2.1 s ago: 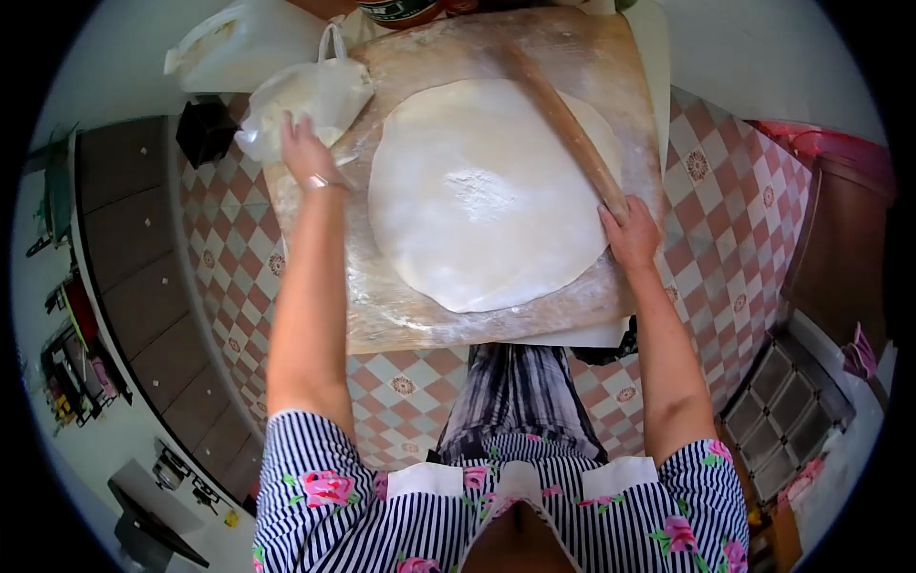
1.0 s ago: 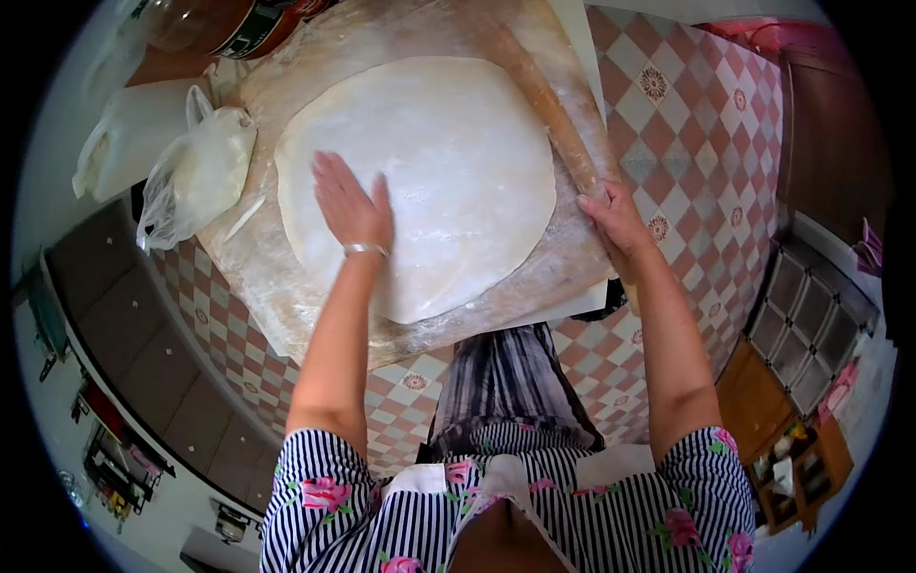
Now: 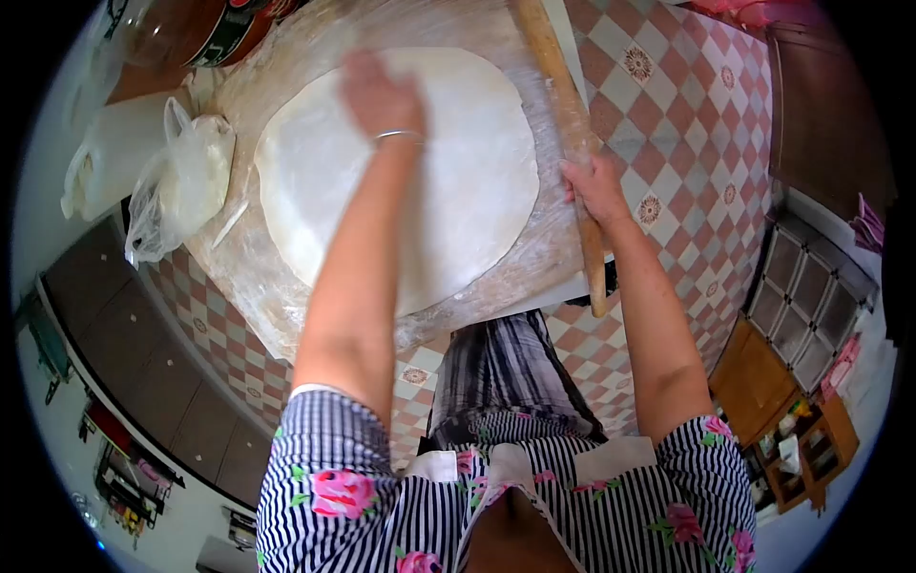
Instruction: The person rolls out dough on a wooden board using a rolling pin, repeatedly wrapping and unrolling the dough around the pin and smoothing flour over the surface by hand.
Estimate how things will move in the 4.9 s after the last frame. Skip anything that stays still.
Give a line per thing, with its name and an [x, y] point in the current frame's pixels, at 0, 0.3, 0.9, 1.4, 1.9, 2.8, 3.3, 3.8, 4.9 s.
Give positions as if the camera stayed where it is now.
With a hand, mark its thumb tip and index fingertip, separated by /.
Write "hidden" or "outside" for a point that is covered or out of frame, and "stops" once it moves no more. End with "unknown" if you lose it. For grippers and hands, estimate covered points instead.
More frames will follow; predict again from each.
long wooden rolling pin: [572, 126] [570, 117] [568, 101] [563, 102] [555, 97] [391, 273] [418, 281] [416, 272] [400, 257]
round sheet of white dough: [401, 178] [401, 178] [401, 178] [401, 178] [401, 178] [392, 164] [404, 163] stops
left hand: [408, 72]/[368, 49] [467, 240]/[447, 203] [477, 219]/[450, 177] [391, 69]/[348, 50] [340, 272]/[300, 263] [366, 263]/[391, 253] [412, 287]/[405, 258] [408, 258]/[384, 226] [373, 212]/[344, 180]
right hand: [561, 165]/[566, 174] [562, 165]/[566, 174] [562, 163]/[568, 177] [558, 167]/[562, 176] [555, 172]/[561, 180] [442, 295]/[423, 249] [479, 276]/[458, 254] [412, 250]/[413, 203] [395, 194]/[402, 144]

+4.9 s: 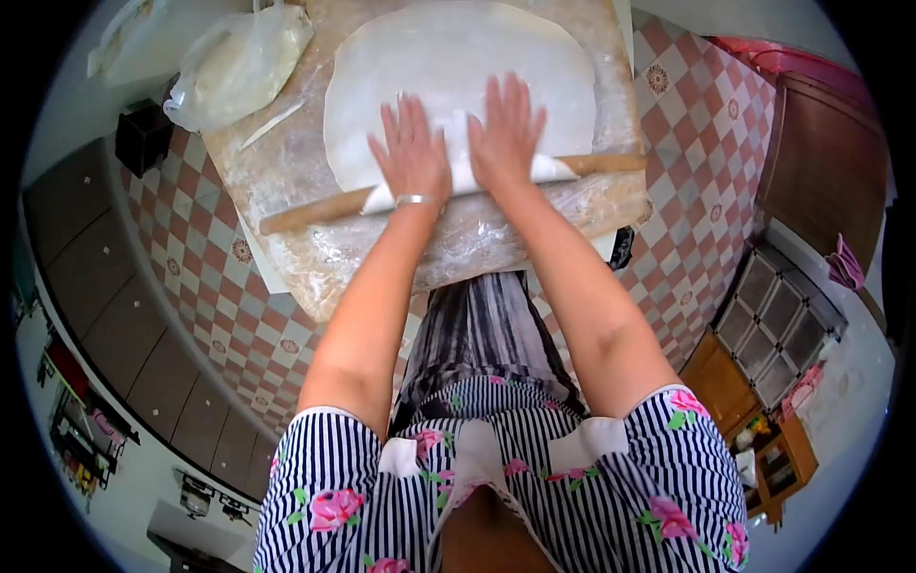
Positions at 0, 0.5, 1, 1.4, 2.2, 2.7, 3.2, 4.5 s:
long wooden rolling pin: [458, 180] [462, 208] [456, 181] [458, 168] [463, 208] [461, 165] [466, 197] [452, 183]
left hand: [441, 133]/[419, 98] [419, 187]/[399, 147] [379, 147]/[351, 114] [437, 122]/[411, 84] [394, 183]/[367, 150] [444, 116]/[423, 77] unknown
right hand: [467, 121]/[488, 78] [511, 166]/[533, 125] [538, 104]/[565, 74] [457, 101]/[483, 58] [538, 157]/[564, 122] [450, 111]/[474, 63] [514, 158]/[535, 118] [433, 139]/[446, 93]

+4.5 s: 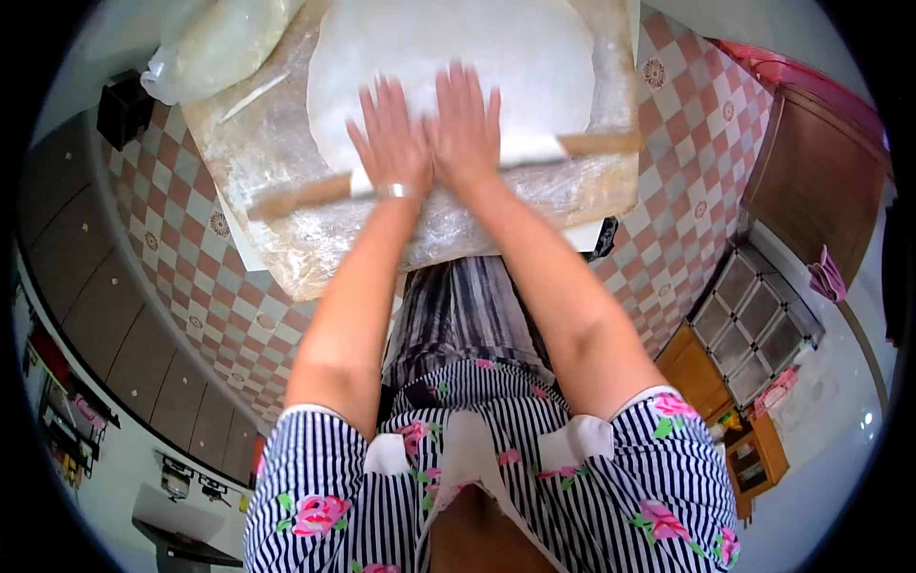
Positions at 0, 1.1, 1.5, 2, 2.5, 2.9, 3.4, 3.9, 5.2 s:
long wooden rolling pin: [444, 163] [451, 157] [455, 164] [457, 155] [454, 157] [454, 152] [453, 128] [452, 125] [451, 71]
round sheet of white dough: [448, 83] [453, 86] [456, 85] [457, 76] [453, 71] [455, 66] [453, 64] [454, 53] [452, 29]
right hand: [427, 117]/[444, 70] [515, 88]/[543, 51] [498, 104]/[530, 70] [515, 105]/[537, 66] [485, 125]/[513, 91] [503, 106]/[531, 68] unknown

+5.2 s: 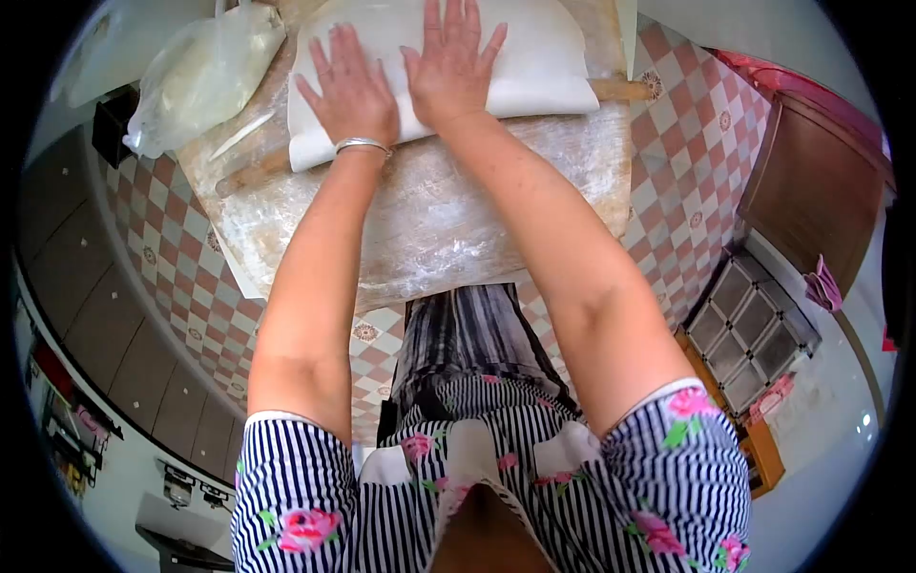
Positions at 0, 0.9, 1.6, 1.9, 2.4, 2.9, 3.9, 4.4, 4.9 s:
long wooden rolling pin: [437, 115] [425, 116] [431, 132] [436, 116] [441, 103] [448, 126] [454, 223] [452, 134] [448, 132]
round sheet of white dough: [437, 69] [424, 61] [432, 68] [434, 59] [433, 50] [442, 61] [457, 154] [455, 107] [451, 101]
left hand: [378, 62]/[352, 25] [302, 77]/[262, 58] [326, 116]/[301, 84] [368, 100]/[336, 71] [328, 83]/[306, 46] [422, 113]/[398, 78] [402, 246]/[407, 211] [414, 108]/[397, 66] [348, 97]/[325, 58]
right hand: [409, 67]/[426, 21] [525, 39]/[561, 12] [516, 62]/[544, 25] [489, 33]/[524, 2] [513, 30]/outside [428, 90]/[458, 47] [514, 236]/[525, 190] [455, 102]/[486, 55] [540, 82]/[578, 50]

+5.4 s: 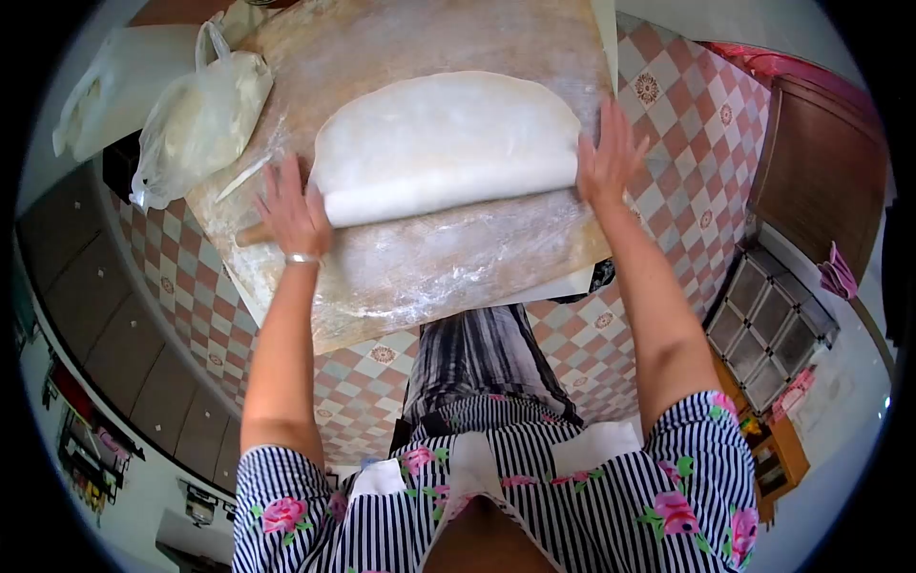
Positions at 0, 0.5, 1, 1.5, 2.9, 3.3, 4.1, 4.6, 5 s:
long wooden rolling pin: [444, 188] [437, 159] [436, 146] [443, 166] [450, 223] [456, 176] [452, 167] [448, 181] [445, 158]
round sheet of white dough: [447, 146] [437, 134] [437, 123] [440, 136] [452, 203] [456, 176] [456, 166] [448, 181] [445, 158]
left hand: [310, 183]/[289, 155] [369, 121]/[351, 84] [310, 132]/[282, 100] [423, 148]/[404, 109] [393, 215]/[366, 178] [410, 144]/[390, 104] [317, 155]/[294, 119] [403, 163]/[381, 135] [345, 142]/[333, 108]
right hand: [584, 123]/[612, 93] [484, 97]/[512, 53] [560, 78]/[592, 44] [432, 128]/[455, 82] [541, 156]/[573, 119] [469, 127]/[502, 82] [574, 98]/[607, 65] [437, 153]/[465, 108] [495, 114]/[516, 70]

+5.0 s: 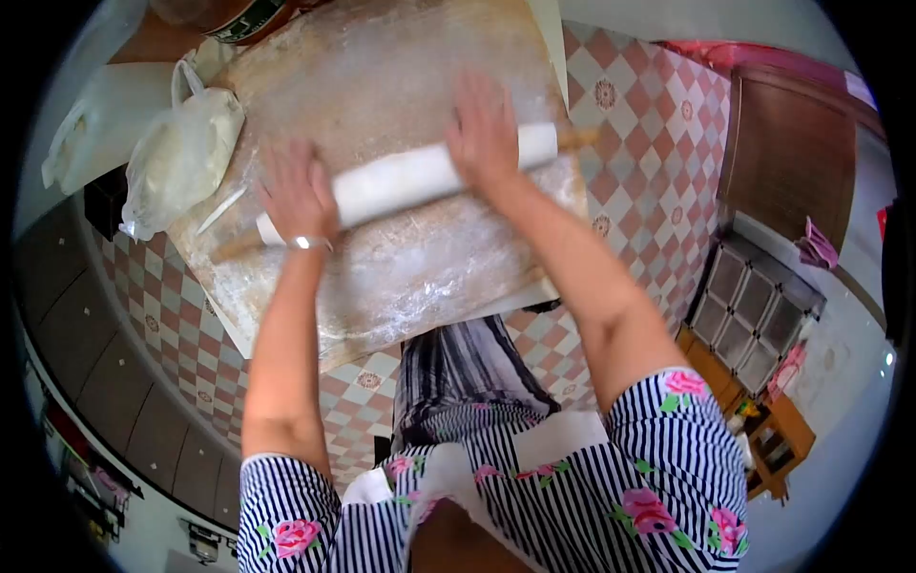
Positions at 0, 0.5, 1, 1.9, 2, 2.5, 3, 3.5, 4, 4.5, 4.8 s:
long wooden rolling pin: [405, 179] [409, 187] [386, 138] [383, 118] [383, 129] [406, 227] [385, 178] [383, 175] [408, 246] [398, 199] [395, 189]
round sheet of white dough: [405, 179] [411, 184] [388, 137] [385, 116] [384, 129] [406, 227] [383, 164] [381, 160] [404, 215] [397, 193] [395, 185]
left hand: [313, 171]/[301, 140] [292, 194]/[274, 163] [245, 148]/[229, 129] [281, 156]/[264, 127] [302, 183]/[283, 146] [328, 252]/[291, 226] [331, 176]/[291, 138] [369, 177]/[336, 140] [395, 268]/[379, 227] [346, 177]/[322, 140] [315, 190]/[288, 153]
right hand: [448, 134]/[465, 90] [515, 126]/[532, 90] [501, 65]/[527, 35] [471, 54]/[478, 14] [478, 101]/[467, 56] [481, 185]/[500, 138] [412, 151]/[435, 101] [391, 155]/[398, 98] [410, 248]/[410, 201] [399, 159]/[417, 105] [440, 126]/[466, 80]

